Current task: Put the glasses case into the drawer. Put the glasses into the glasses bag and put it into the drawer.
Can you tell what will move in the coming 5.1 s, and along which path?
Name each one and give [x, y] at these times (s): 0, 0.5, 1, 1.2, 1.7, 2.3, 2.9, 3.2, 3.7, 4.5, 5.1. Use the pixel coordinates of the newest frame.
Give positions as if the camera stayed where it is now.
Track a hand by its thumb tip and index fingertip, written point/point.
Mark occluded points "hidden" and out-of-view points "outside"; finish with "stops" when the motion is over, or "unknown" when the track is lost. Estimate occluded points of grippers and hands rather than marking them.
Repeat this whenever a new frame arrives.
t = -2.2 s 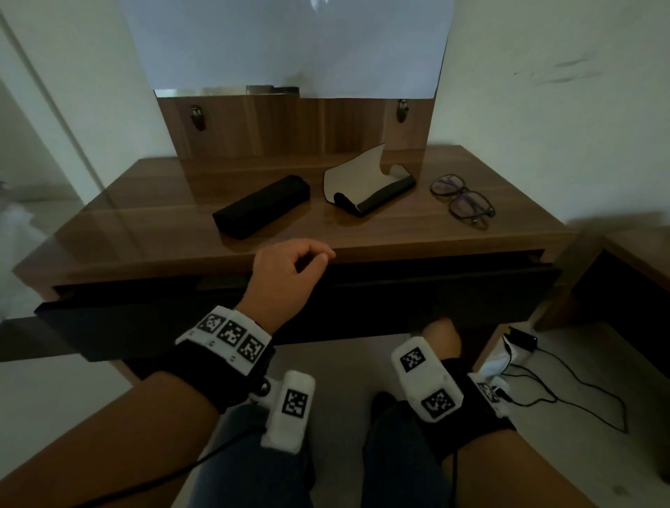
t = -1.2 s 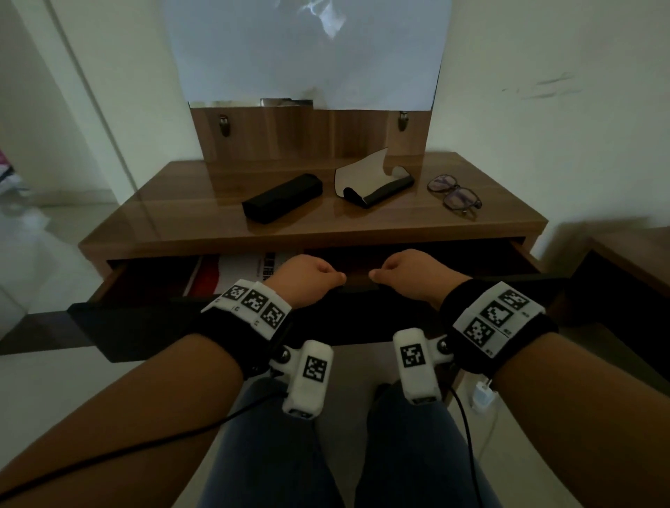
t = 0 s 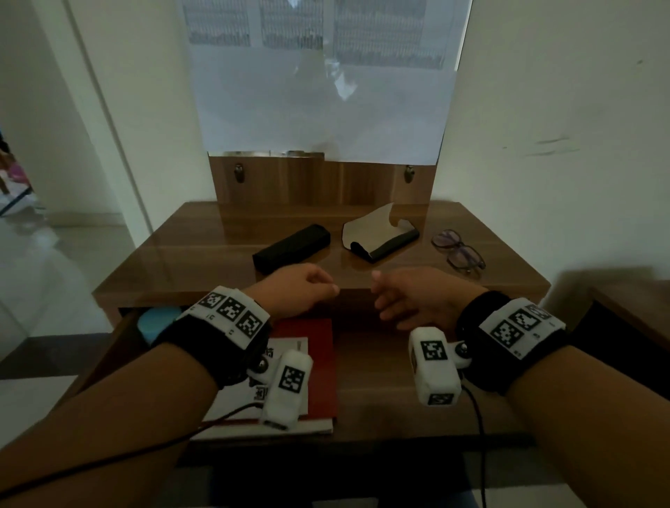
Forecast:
black hard glasses case: [292, 247] [299, 240] [299, 243] [296, 234] [357, 245] [392, 304] [396, 333] [396, 334] [393, 340] [393, 334] [387, 337]
left hand: [341, 285]/[335, 283] [316, 252]/[297, 230] [306, 255]/[291, 236] [307, 246]/[292, 227] [347, 264]/[347, 232] [370, 316]/[354, 294] [368, 341]/[353, 330] [370, 332]/[360, 338] [367, 334]/[353, 340] [372, 323]/[364, 329] [394, 267]/[390, 268]
right hand: [372, 275]/[371, 292] [374, 237]/[370, 248] [367, 241]/[363, 251] [367, 240]/[362, 252] [376, 221]/[369, 240] [423, 286]/[423, 296] [435, 321]/[432, 327] [431, 324]/[435, 336] [423, 330]/[425, 339] [426, 314]/[428, 323] [427, 264]/[423, 267]

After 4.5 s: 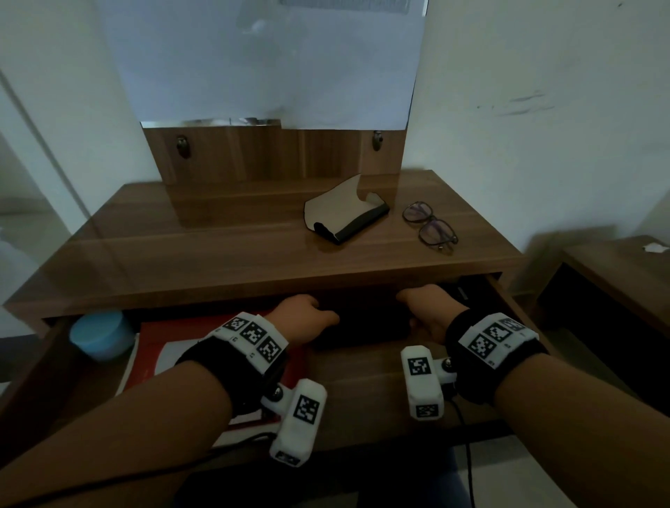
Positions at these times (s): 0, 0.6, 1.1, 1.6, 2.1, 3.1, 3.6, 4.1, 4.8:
black glasses bag with beige-lined flap: [345, 213] [345, 213] [345, 213] [349, 212] [348, 213] [341, 227] [343, 234] [338, 235] [337, 233]
dark-framed eyeglasses: [430, 225] [430, 225] [430, 225] [430, 225] [424, 223] [374, 195] [345, 216] [338, 240] [340, 245]
left hand: [339, 313]/[331, 320] [360, 252]/[356, 252] [341, 203]/[332, 195] [320, 205]/[309, 196] [317, 207]/[313, 205] [296, 192]/[302, 211] [298, 197]/[317, 212] [296, 199]/[312, 216] [300, 200]/[302, 214]
right hand: [398, 297]/[400, 307] [396, 245]/[392, 249] [408, 201]/[407, 203] [437, 203]/[433, 209] [435, 208]/[433, 216] [381, 186]/[381, 188] [351, 212]/[349, 209] [343, 231]/[339, 229] [347, 216]/[343, 196]

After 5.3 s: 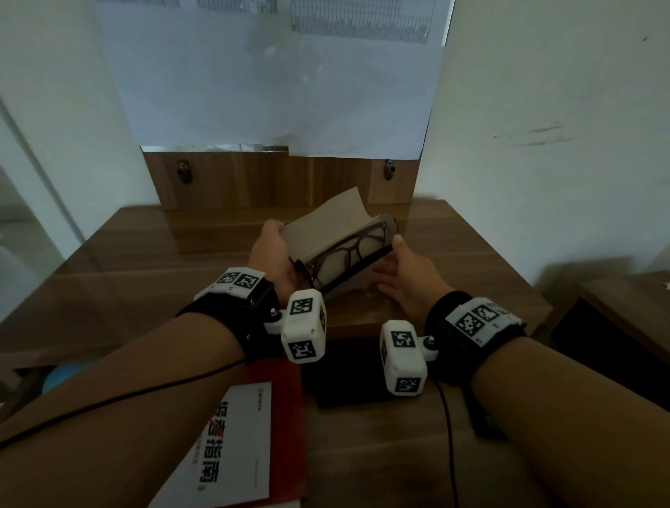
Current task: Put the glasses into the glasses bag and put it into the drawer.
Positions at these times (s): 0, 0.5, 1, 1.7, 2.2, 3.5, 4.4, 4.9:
black glasses bag with beige-lined flap: [343, 245] [349, 244] [361, 252] [359, 258] [365, 257] [381, 369] [382, 457] [376, 475]
left hand: [292, 226]/[305, 235] [302, 230]/[318, 235] [334, 243]/[339, 234] [348, 273]/[347, 247] [353, 275]/[340, 244] [320, 330]/[325, 340] [343, 396]/[329, 411] [354, 424]/[332, 436]
right hand: [393, 237]/[380, 251] [378, 258]/[369, 248] [380, 256]/[375, 248] [372, 248]/[371, 252] [375, 255]/[379, 254] [435, 324]/[429, 335] [417, 399]/[426, 405] [403, 391]/[420, 389]

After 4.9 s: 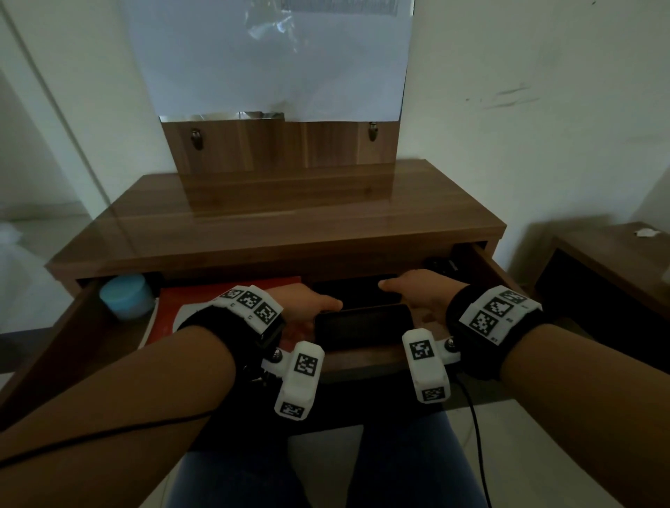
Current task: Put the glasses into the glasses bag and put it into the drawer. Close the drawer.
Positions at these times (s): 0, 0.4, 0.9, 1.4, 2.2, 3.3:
wooden drawer with black front: [327, 354] [327, 354] [322, 355] [320, 345] [319, 318] [310, 304]
left hand: [342, 304]/[326, 319] [359, 368]/[363, 367] [358, 384]/[363, 374] [353, 356]/[351, 345] [338, 300]/[333, 289] [337, 263]/[338, 278]
right hand: [379, 280]/[396, 288] [358, 293]/[364, 315] [348, 309]/[351, 326] [350, 310]/[348, 316] [337, 272]/[336, 287] [327, 248]/[329, 267]

